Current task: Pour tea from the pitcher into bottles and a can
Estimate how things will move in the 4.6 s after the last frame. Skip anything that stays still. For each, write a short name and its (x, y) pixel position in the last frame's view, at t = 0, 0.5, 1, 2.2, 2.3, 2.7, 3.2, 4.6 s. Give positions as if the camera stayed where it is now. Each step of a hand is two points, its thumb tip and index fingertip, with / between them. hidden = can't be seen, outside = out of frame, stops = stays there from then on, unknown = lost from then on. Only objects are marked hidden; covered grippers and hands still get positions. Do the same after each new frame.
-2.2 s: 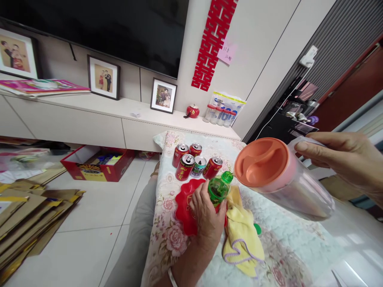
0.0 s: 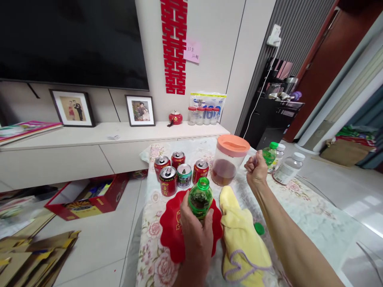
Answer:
green bottle cap: (259, 229) (259, 229) hidden (216, 185) (205, 184) (202, 184) (203, 184) (201, 188)
right hand: (258, 149)/(251, 152) (253, 169)/(252, 169) (241, 237)/(230, 226) (214, 188)/(205, 181) (206, 184)/(197, 181) (201, 185)/(197, 191) (200, 186)/(198, 190) (203, 188)/(186, 178)

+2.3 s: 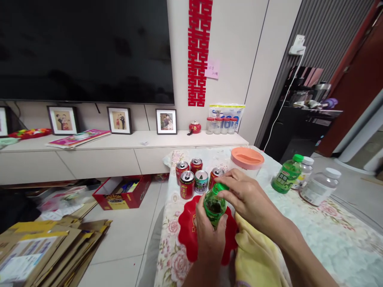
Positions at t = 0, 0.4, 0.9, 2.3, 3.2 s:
right hand: (221, 189)/(213, 185) (217, 190)/(213, 195) (215, 190)/(213, 194) (219, 192)/(204, 181) (215, 188)/(209, 181)

